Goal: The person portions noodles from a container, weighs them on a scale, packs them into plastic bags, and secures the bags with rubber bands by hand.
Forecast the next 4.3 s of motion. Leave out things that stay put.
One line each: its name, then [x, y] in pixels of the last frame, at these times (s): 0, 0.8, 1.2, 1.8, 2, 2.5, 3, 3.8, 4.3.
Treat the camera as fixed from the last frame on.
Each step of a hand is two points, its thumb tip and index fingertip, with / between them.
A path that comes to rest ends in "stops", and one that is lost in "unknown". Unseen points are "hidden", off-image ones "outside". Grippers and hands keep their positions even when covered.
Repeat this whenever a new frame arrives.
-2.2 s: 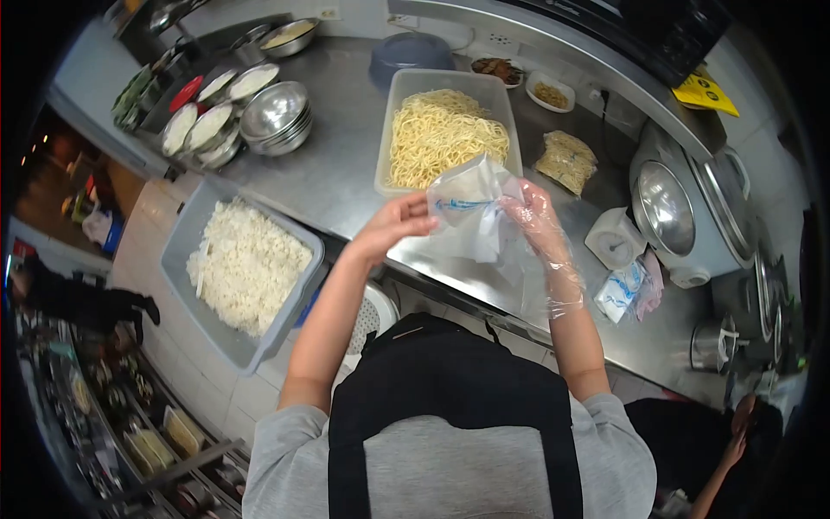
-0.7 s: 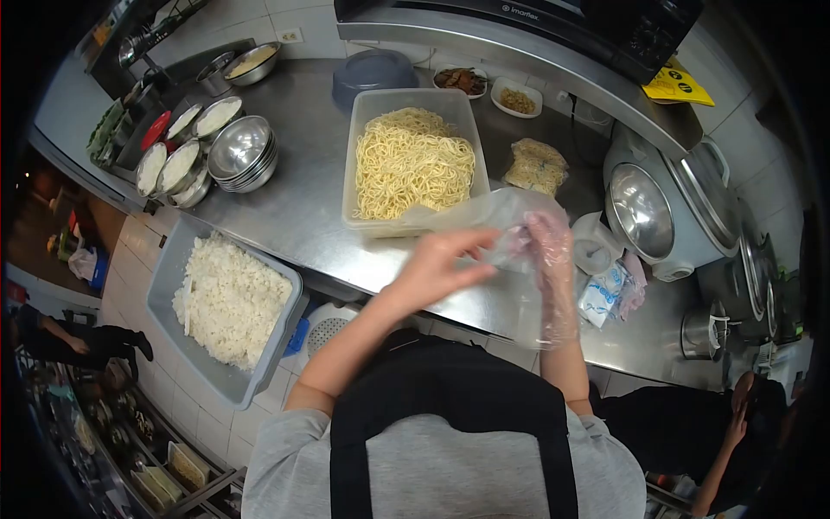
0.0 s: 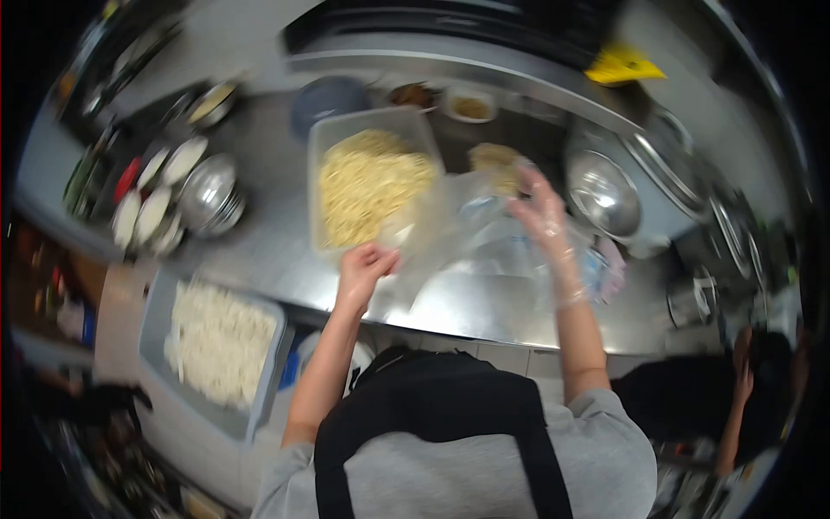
clear plastic bag with blue print: [421, 240] [604, 325] [590, 316] [537, 448] [533, 491] [509, 504] [535, 513] [460, 431] [295, 354]
stack of clear plastic bags: [490, 227] [496, 249] stops
left hand: [398, 253]/[396, 257] [588, 327]/[589, 321] [576, 304]/[590, 305] [500, 433]/[539, 432] [521, 480]/[548, 477] [497, 488]/[526, 480] [506, 502]/[536, 501] [416, 422]/[458, 405] [261, 371]/[275, 331]
right hand: [507, 201]/[514, 181] [622, 348]/[629, 342] [596, 339]/[601, 330] [519, 468]/[527, 458] [509, 508]/[512, 503] outside outside/[557, 512] [462, 458]/[464, 442] [427, 235]/[428, 204]

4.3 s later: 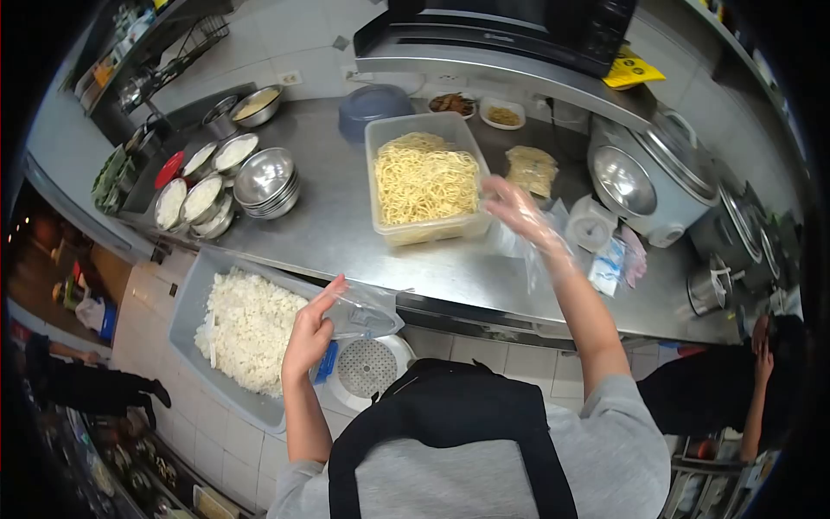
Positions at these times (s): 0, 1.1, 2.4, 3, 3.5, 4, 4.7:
clear plastic bag with blue print: [363, 310] [351, 207] [340, 199] [342, 182] [346, 189] [344, 196] [349, 190]
clear plastic tub of noodles: [427, 178] [438, 184] [438, 193] stops
portion of yellow noodles: hidden hidden [435, 192] [457, 85] [443, 154] [437, 184] [437, 73]
left hand: [326, 327]/[346, 287] [335, 231]/[319, 199] [320, 223]/[308, 189] [319, 205]/[309, 169] [325, 213]/[313, 178] [325, 219]/[314, 187] [329, 215]/[318, 177]
right hand: [483, 209]/[481, 185] [470, 231]/[472, 228] [430, 203]/[412, 179] [461, 28]/[442, 6] [439, 123]/[425, 102] [424, 175]/[413, 146] outside/[417, 4]

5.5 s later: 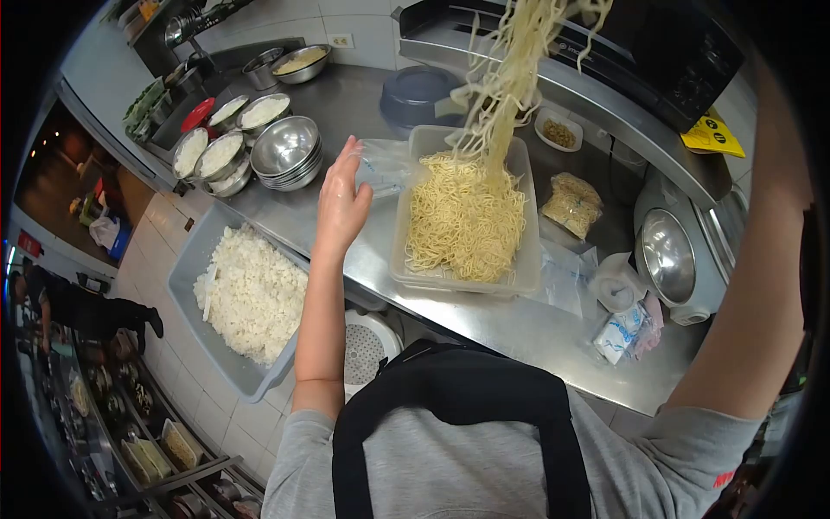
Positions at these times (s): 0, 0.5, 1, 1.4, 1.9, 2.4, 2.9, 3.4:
clear plastic bag with blue print: [386, 166] [391, 162] [387, 162] [392, 156] [399, 149] [378, 160] [408, 144] [455, 175]
portion of yellow noodles: [512, 65] [553, 81] [486, 189] [474, 187] [476, 171] [484, 195] [494, 164] [482, 187]
right hand: [734, 77]/[737, 65] [594, 26]/[595, 5] [494, 161]/[494, 138] [470, 192]/[473, 157] [474, 151]/[482, 117] [487, 201]/[490, 155] [505, 136]/[497, 121] [493, 153]/[485, 148]

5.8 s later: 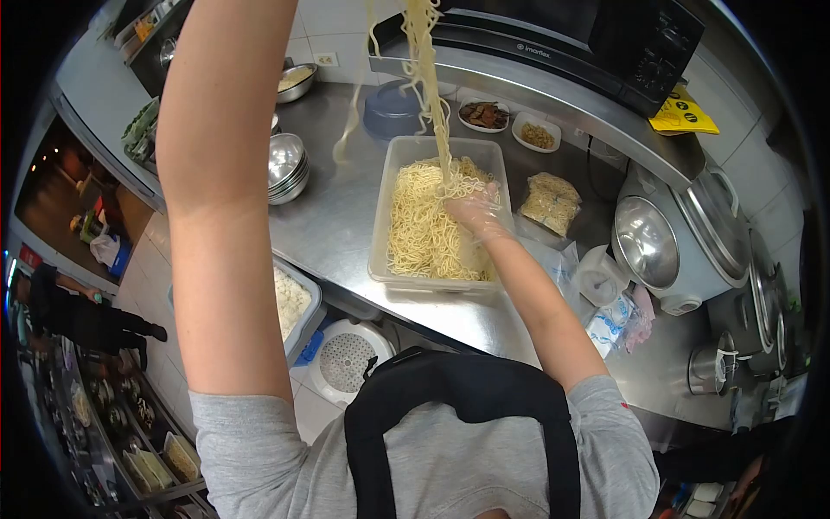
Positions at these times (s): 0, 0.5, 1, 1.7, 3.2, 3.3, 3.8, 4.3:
clear plastic bag with blue print: hidden [398, 97] [373, 130] [385, 175] hidden [375, 81] [354, 148] [398, 207]
portion of yellow noodles: hidden [419, 105] [392, 137] [388, 185] hidden [387, 86] [358, 154] [401, 204]

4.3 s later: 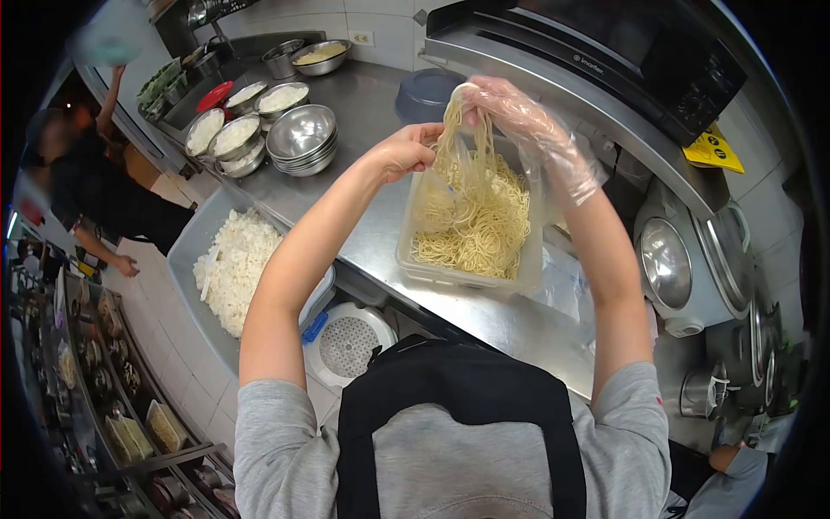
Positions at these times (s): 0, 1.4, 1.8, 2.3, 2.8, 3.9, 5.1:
clear plastic bag with blue print: [441, 195] [441, 197] [448, 195] [453, 186] [590, 170] [682, 283] [687, 200]
portion of yellow noodles: [447, 192] [443, 206] [449, 203] [449, 195] [576, 177] [674, 288] [678, 204]
left hand: [436, 165]/[460, 135] [451, 150]/[455, 158] [452, 168]/[458, 146] [457, 157]/[490, 129] [590, 125]/[637, 113] [682, 275]/[710, 257] [713, 146]/[712, 96]
right hand: [465, 94]/[458, 101] [494, 161]/[495, 146] [484, 171]/[485, 164] [469, 166]/[479, 156] [701, 185]/[694, 184] [675, 371]/[671, 370] [567, 277]/[565, 270]

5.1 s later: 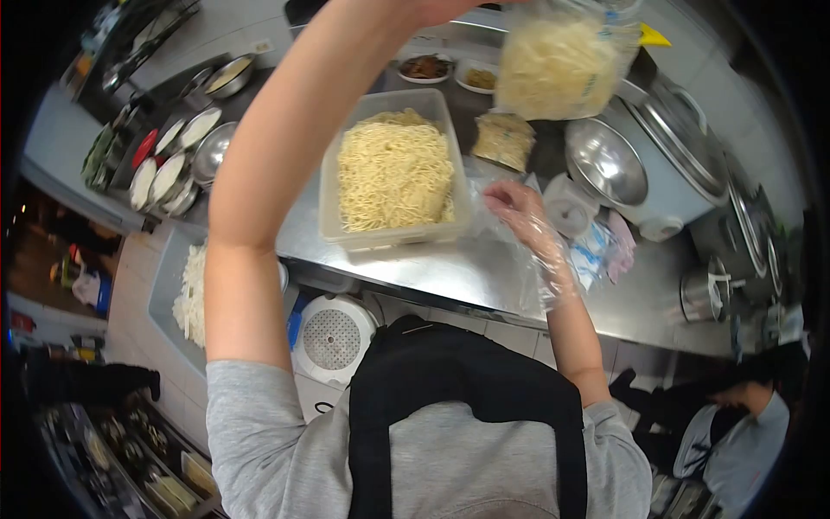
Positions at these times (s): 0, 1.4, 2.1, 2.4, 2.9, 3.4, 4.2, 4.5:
clear plastic bag with blue print: [564, 58] hidden hidden hidden [318, 145] [472, 136] [642, 167] [635, 180]
portion of yellow noodles: [555, 67] hidden hidden hidden [316, 158] [465, 146] [635, 176] [626, 189]

